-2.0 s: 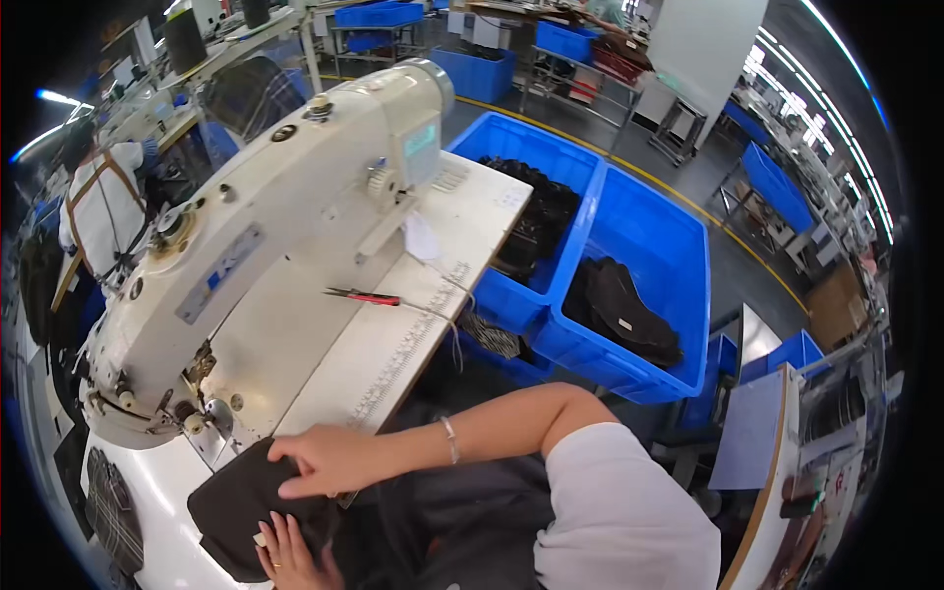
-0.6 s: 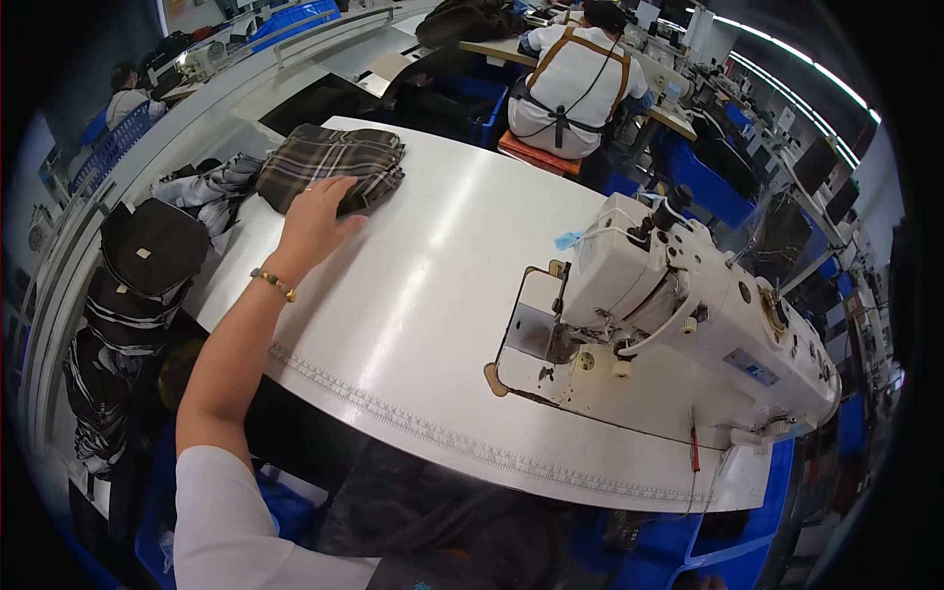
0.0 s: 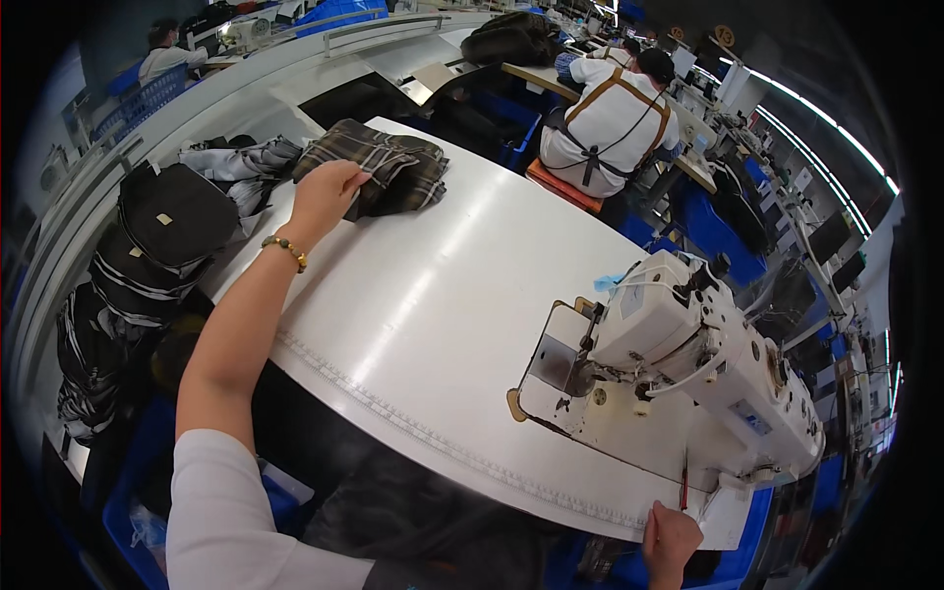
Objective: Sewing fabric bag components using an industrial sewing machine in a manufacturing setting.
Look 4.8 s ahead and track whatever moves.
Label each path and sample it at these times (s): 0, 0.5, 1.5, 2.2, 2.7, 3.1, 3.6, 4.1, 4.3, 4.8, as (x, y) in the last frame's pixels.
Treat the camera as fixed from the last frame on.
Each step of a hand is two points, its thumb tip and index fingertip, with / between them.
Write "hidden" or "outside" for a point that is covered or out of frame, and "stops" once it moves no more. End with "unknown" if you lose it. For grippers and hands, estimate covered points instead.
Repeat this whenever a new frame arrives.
brown plaid fabric panel: (357, 159) (354, 155) (436, 416) (451, 387) (449, 388) (445, 392) hidden hidden hidden hidden
black fabric panel with small label: (177, 214) (177, 214) (177, 214) (174, 208) (186, 218) (186, 161) (496, 432) (489, 441) (479, 445) (503, 450)
left hand: (362, 175)/(349, 182) (352, 131)/(345, 134) (485, 448)/(513, 394) (221, 210)/(232, 205) (201, 204)/(204, 195) (83, 86)/(104, 64) (526, 402)/(519, 368) (457, 429)/(455, 404) (456, 422)/(453, 408) (521, 413)/(524, 404)
right hand: (656, 514)/(663, 503) (597, 503)/(599, 492) (522, 440)/(537, 429) (548, 410)/(544, 404) (547, 412)/(542, 404) (540, 416)/(534, 405) (543, 421)/(532, 422) (543, 428)/(555, 442) (530, 445)/(539, 442) (544, 431)/(550, 437)

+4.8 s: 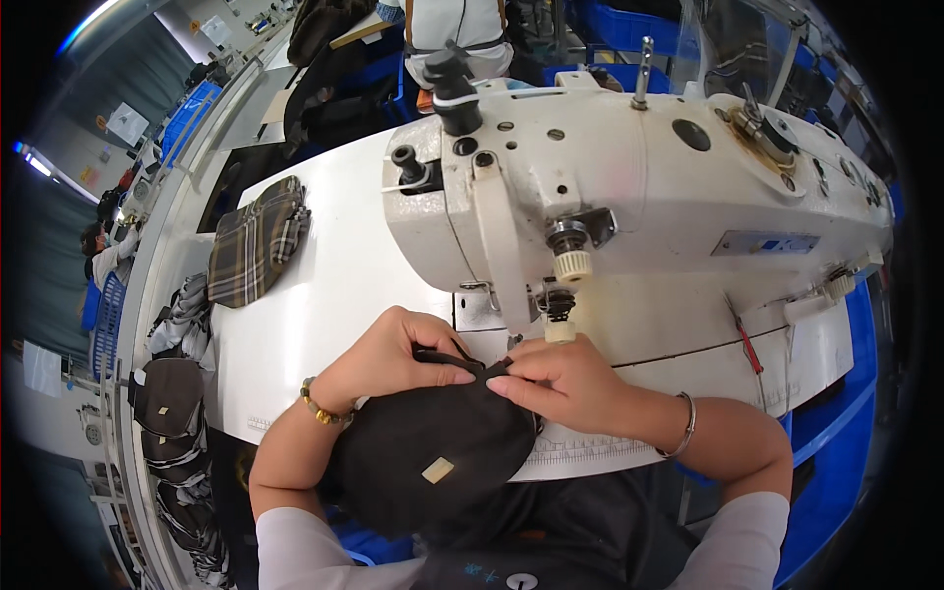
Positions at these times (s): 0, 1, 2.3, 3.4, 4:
black fabric panel with small label: (435, 450) (434, 445) (436, 452) (430, 444) (430, 428)
left hand: (466, 385)/(467, 371) (474, 391)/(456, 375) (470, 387)/(466, 378) (449, 387)/(442, 375) (451, 349)/(445, 349)
right hand: (498, 393)/(518, 390) (503, 398)/(516, 391) (498, 404)/(506, 398) (500, 406)/(499, 385) (497, 398)/(502, 384)

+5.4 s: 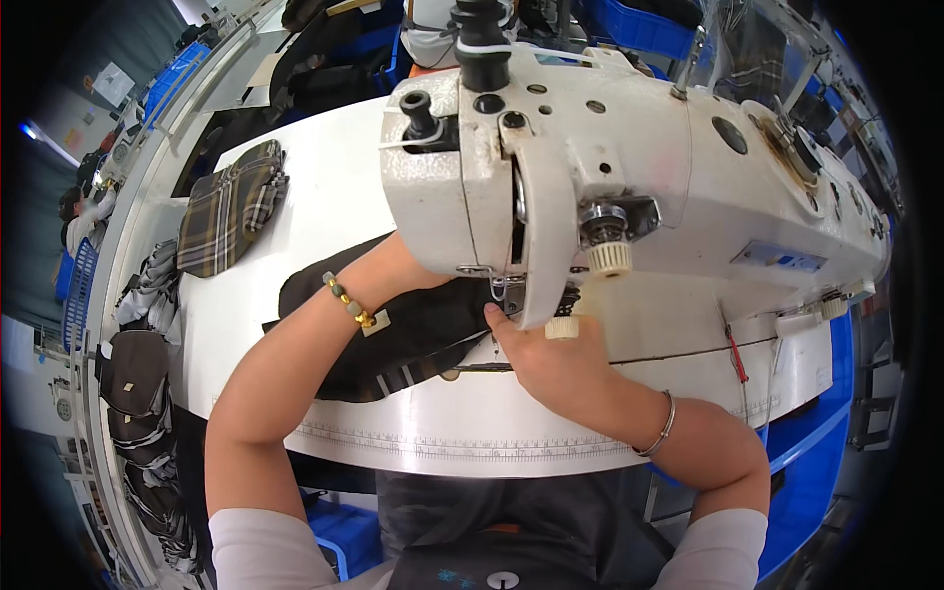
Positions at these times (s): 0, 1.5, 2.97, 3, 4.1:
brown plaid fabric panel: (398, 372) (373, 343) (362, 351) (361, 352) (401, 431)
black fabric panel with small label: (383, 317) (382, 292) (377, 305) (378, 303) (388, 350)
left hand: (488, 257)/(505, 230) (462, 309)/(469, 289) (465, 346)/(488, 315) stops
right hand: (517, 339)/(494, 310) (519, 366)/(492, 324) (506, 379)/(485, 347) (505, 378)/(485, 346) (517, 364)/(500, 337)

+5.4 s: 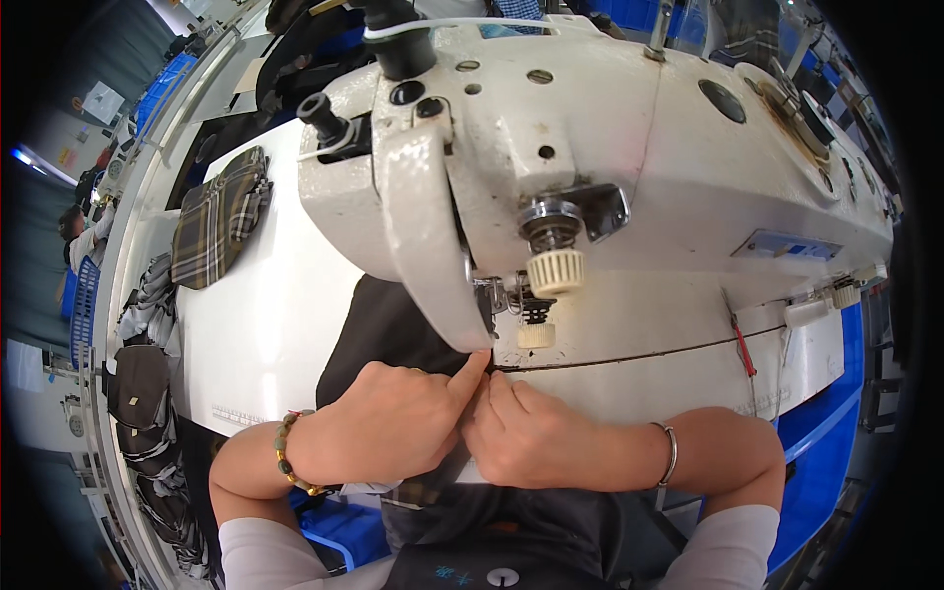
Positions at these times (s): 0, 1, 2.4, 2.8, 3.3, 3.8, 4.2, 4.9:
black fabric panel with small label: (401, 369) (406, 353) (403, 327) (399, 315) (394, 290) (393, 289) (402, 291) (402, 291)
left hand: (442, 422)/(467, 357) (448, 433)/(473, 367) (459, 394)/(483, 365) (457, 393)/(478, 363) (453, 333)/(461, 302) (428, 340)/(460, 315) (439, 346)/(470, 328) (453, 364)/(472, 342)
right hand: (494, 429)/(491, 405) (487, 441)/(490, 423) (500, 428)/(489, 396) (499, 426)/(489, 399) (504, 368)/(493, 343) (487, 397)/(473, 373) (487, 403)/(473, 377) (491, 408)/(476, 383)

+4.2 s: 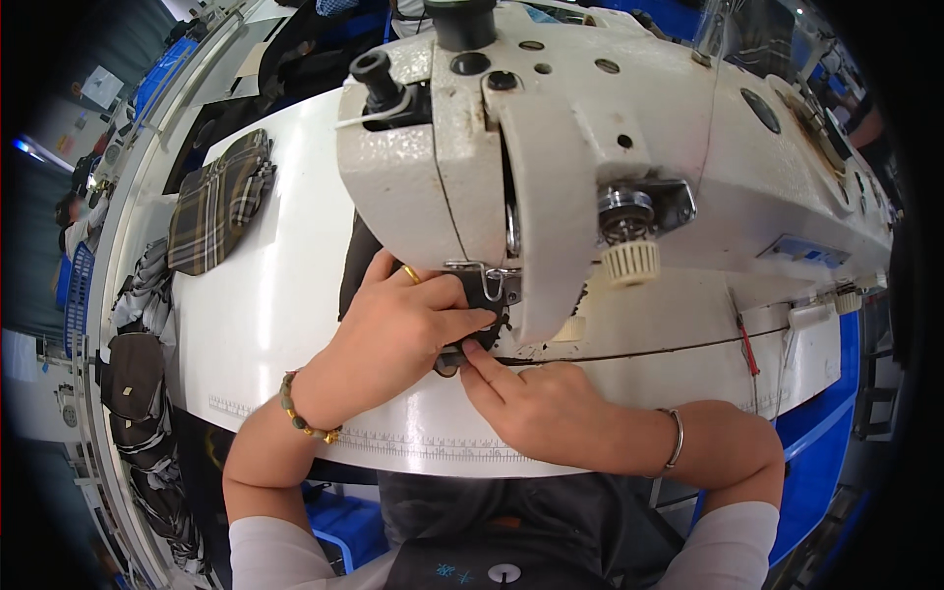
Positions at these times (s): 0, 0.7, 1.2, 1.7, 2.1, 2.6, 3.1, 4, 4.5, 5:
black fabric panel with small label: (413, 280) (412, 280) (400, 266) (397, 265) (395, 268) (395, 267) (389, 263) (385, 263) (382, 256) (380, 276)
left hand: (450, 338)/(482, 320) (464, 356)/(483, 334) (461, 318)/(482, 300) (463, 312)/(478, 293) (464, 323)/(491, 304) (462, 310)/(475, 296) (461, 301)/(472, 289) (460, 333)/(491, 303) (447, 330)/(471, 289) (467, 352)/(480, 328)
right hand: (497, 397)/(484, 370) (501, 402)/(487, 376) (506, 376)/(490, 343) (505, 371)/(488, 341) (504, 376)/(486, 341) (512, 359)/(494, 323) (518, 357)/(495, 314) (512, 367)/(493, 334) (514, 363)/(495, 325) (511, 407)/(495, 378)

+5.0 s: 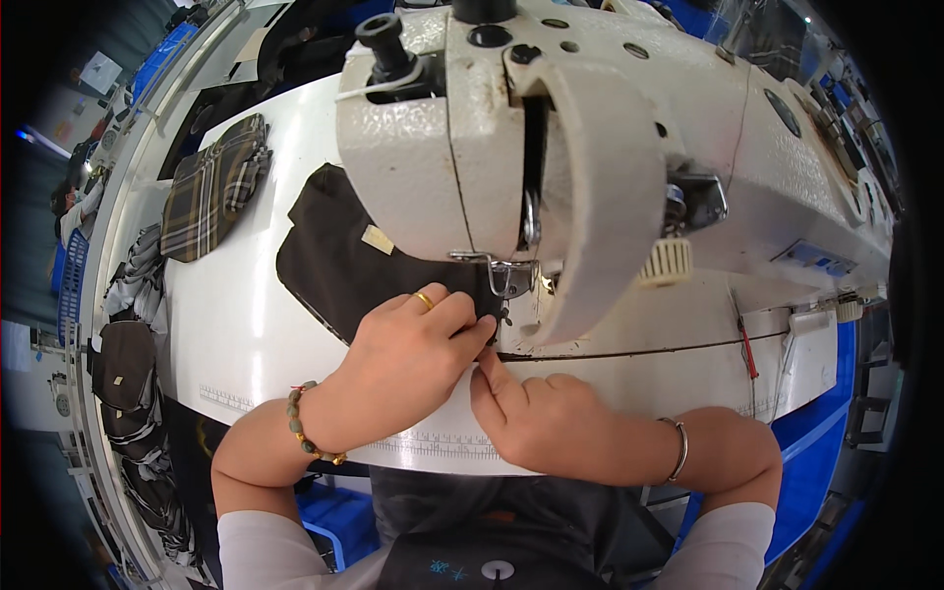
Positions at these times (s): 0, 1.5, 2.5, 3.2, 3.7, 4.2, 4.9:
black fabric panel with small label: (376, 265) (377, 290) (414, 418) (425, 425) (421, 423) (384, 419) (368, 359)
left hand: (465, 346)/(478, 322) (441, 295)/(427, 270) (457, 351)/(441, 320) (469, 365)/(465, 352) (462, 366)/(463, 350) (444, 377)/(449, 361) (419, 305)/(412, 274)
right hand: (508, 403)/(492, 373) (471, 376)/(504, 340) (497, 365)/(505, 362) (493, 371)/(509, 372) (487, 360)/(497, 353) (498, 348)/(494, 325) (498, 355)/(469, 331)

